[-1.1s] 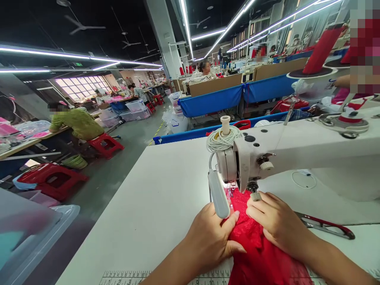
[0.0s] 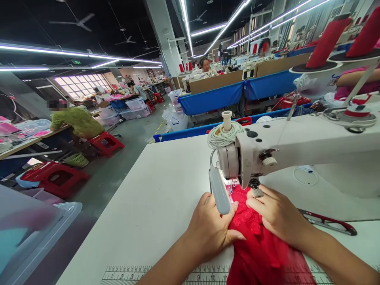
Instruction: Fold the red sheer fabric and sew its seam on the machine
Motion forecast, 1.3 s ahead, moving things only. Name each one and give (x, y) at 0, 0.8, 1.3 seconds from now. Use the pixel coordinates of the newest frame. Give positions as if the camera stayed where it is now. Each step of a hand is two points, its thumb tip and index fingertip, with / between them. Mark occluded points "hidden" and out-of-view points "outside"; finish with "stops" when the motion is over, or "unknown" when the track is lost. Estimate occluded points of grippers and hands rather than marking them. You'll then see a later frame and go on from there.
red sheer fabric: (256, 239) (257, 247) (249, 229)
left hand: (249, 245)/(236, 204) (233, 233)/(239, 232) (226, 221)/(234, 229)
right hand: (269, 207)/(254, 213) (251, 210)/(255, 217) (247, 229)/(243, 217)

